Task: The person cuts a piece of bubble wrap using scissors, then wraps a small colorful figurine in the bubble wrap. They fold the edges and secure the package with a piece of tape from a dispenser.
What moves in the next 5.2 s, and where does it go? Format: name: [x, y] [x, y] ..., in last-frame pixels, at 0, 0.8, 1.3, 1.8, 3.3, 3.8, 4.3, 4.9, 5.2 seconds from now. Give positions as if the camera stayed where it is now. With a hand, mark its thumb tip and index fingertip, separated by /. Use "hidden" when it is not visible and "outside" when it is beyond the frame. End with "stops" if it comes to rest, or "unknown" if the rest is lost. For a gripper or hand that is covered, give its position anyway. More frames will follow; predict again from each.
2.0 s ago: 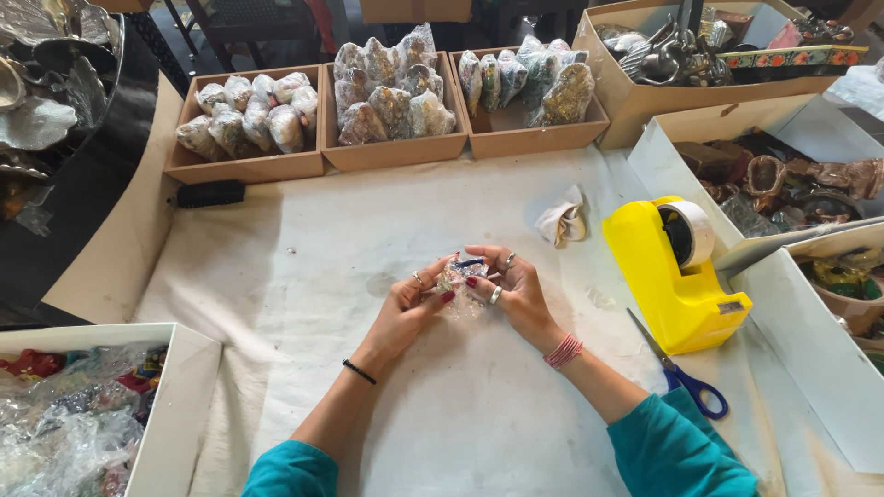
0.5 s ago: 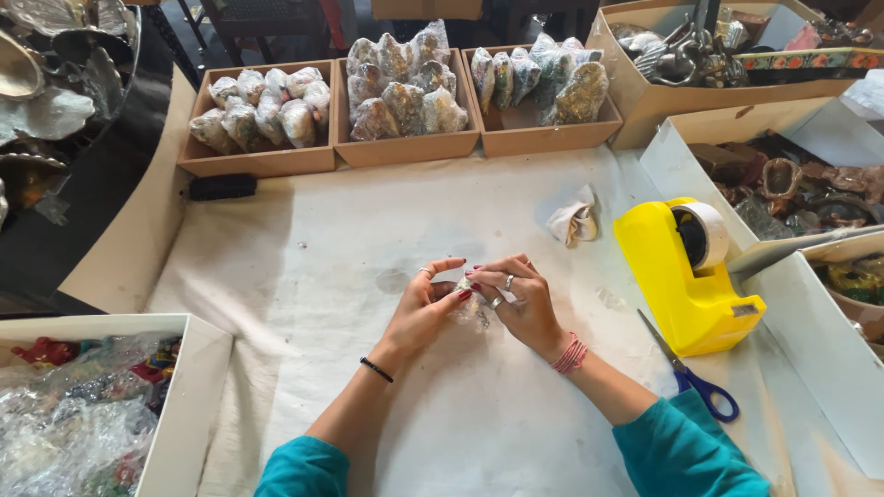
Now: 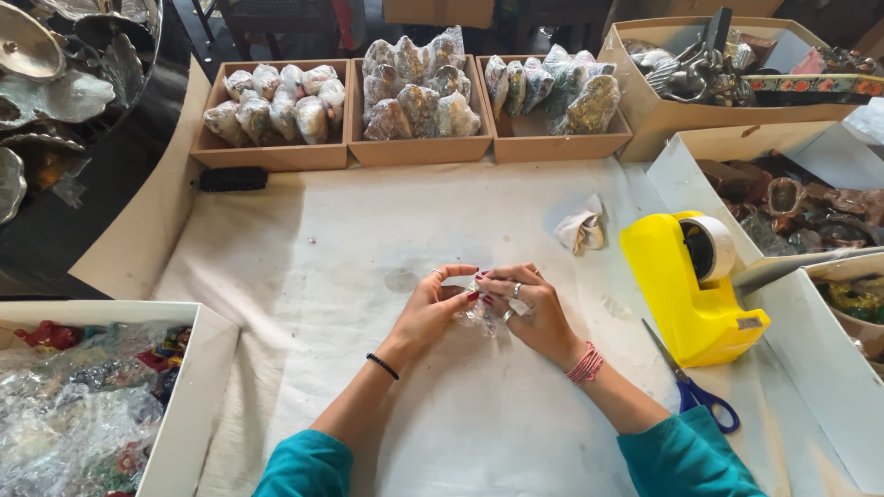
small colorful figurine in clear wrap: [477, 297] [474, 289] [478, 293] [479, 290] [482, 287] [483, 288] [491, 283] [523, 291] [535, 304]
left hand: [473, 293]/[472, 271] [467, 285]/[462, 259] [474, 302]/[481, 271] [476, 299]/[480, 270] [471, 285]/[479, 270] [477, 287]/[484, 276] [480, 282]/[486, 274] [518, 312]/[523, 303] [520, 325]/[536, 322]
right hand: [494, 298]/[479, 282] [475, 307]/[479, 281] [486, 294]/[483, 284] [488, 291]/[481, 281] [503, 288]/[515, 268] [492, 293]/[489, 283] [883, 273]/outside [819, 336]/[835, 327] [588, 314]/[591, 293]

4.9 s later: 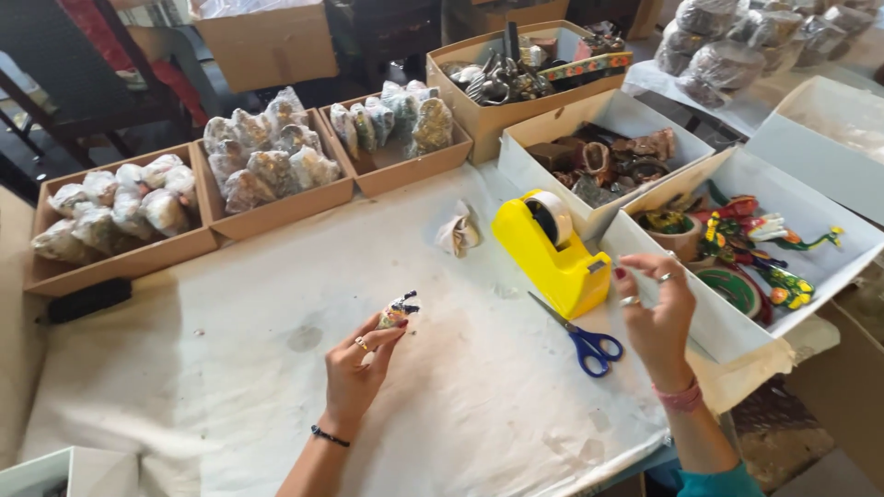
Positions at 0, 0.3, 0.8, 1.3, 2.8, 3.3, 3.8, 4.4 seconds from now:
small colorful figurine in clear wrap: [396, 313] [411, 321] [422, 331] [400, 319] [422, 345] [431, 350] [428, 340] [414, 332]
left hand: [398, 333]/[399, 324] [404, 345]/[415, 337] [407, 353]/[422, 339] [396, 344]/[405, 338] [414, 368]/[422, 354] [419, 372]/[426, 365] [410, 363]/[418, 349] [397, 357]/[406, 344]
right hand: [620, 269]/[629, 259] [458, 314]/[457, 294] [447, 308]/[440, 312] [465, 308]/[457, 289] [437, 322]/[437, 325] [467, 283]/[461, 291] [450, 313]/[447, 319] [442, 306]/[433, 316]

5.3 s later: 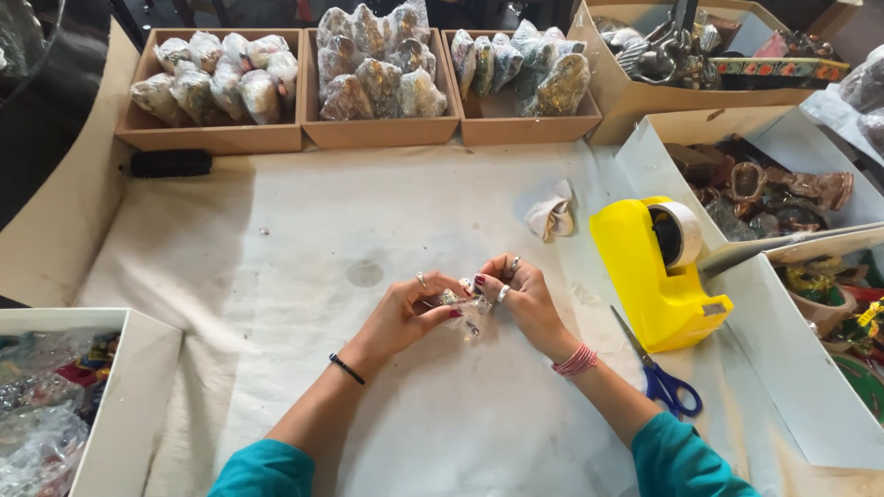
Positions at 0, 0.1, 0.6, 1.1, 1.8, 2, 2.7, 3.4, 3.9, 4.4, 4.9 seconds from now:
small colorful figurine in clear wrap: [463, 298] [462, 297] [468, 305] [467, 321] [465, 312] [463, 312] [472, 306] [472, 313] [454, 283] [447, 292] [472, 297]
left hand: [455, 310]/[463, 295] [456, 311]/[460, 283] [458, 321]/[478, 278] [456, 335]/[483, 298] [460, 332]/[472, 296] [462, 331]/[474, 294] [467, 325]/[476, 286] [465, 335]/[484, 295] [457, 308]/[463, 269] [454, 307]/[457, 268] [465, 316]/[473, 288]
right hand: [482, 279]/[482, 278] [484, 279]/[484, 274] [485, 282]/[484, 284] [491, 294]/[484, 294] [477, 328]/[467, 299] [476, 304]/[471, 300] [493, 282]/[489, 282] [496, 292]/[480, 277] [543, 252]/[544, 248] [572, 288]/[580, 286] [500, 285]/[503, 276]

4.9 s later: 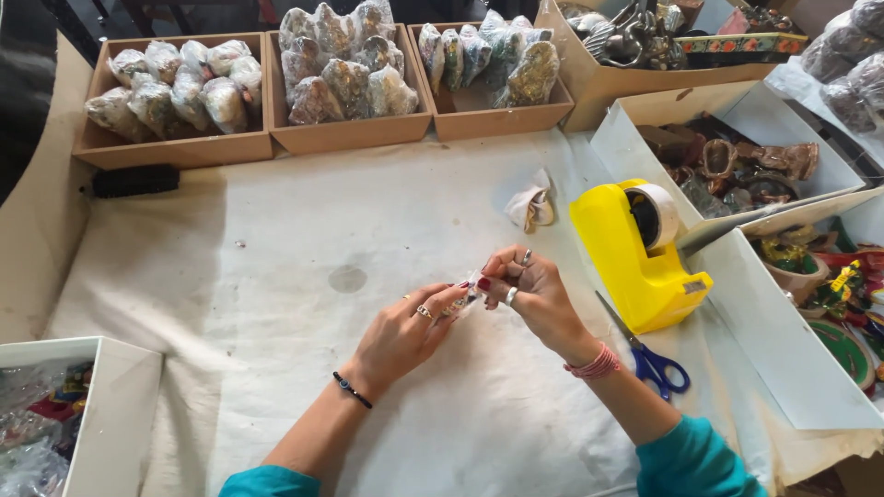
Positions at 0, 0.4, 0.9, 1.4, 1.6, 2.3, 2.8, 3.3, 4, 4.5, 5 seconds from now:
small colorful figurine in clear wrap: [460, 297] [456, 298] [450, 301] [449, 306] [453, 308] [445, 302] [444, 294] [448, 299] [433, 275] [440, 279] [444, 297]
left hand: [454, 318]/[460, 288] [453, 319]/[458, 288] [450, 320]/[444, 292] [451, 319]/[438, 289] [450, 319]/[442, 299] [449, 314]/[430, 289] [449, 313]/[429, 273] [453, 314]/[462, 277] [431, 285]/[425, 253] [427, 283]/[427, 255] [432, 299]/[444, 277]
right hand: [487, 283]/[490, 274] [481, 288]/[480, 283] [474, 295]/[468, 284] [475, 308]/[455, 286] [478, 312]/[464, 294] [471, 298]/[458, 284] [474, 284]/[460, 266] [476, 267]/[470, 273] [677, 260]/[676, 249] [624, 330]/[630, 313] [466, 321]/[465, 308]

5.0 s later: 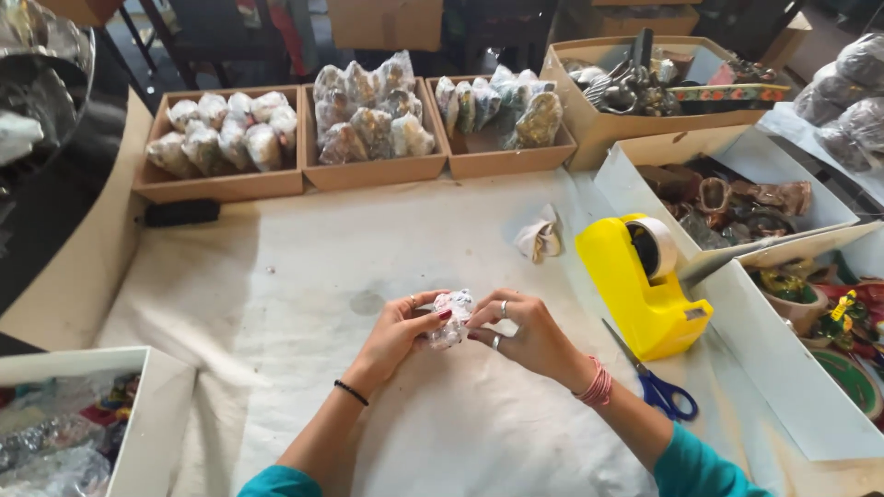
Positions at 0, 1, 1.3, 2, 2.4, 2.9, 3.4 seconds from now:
left hand: [439, 317]/[451, 296] [443, 316]/[451, 296] [444, 316]/[450, 297] [452, 333]/[455, 297] [451, 334]/[456, 299] [455, 330]/[455, 296] [452, 323]/[452, 295]
right hand: [471, 336]/[469, 324] [462, 347]/[454, 322] [455, 343]/[455, 325] [462, 328]/[465, 325] [464, 325]/[469, 313] [466, 323]/[463, 319] [496, 298]/[473, 304]

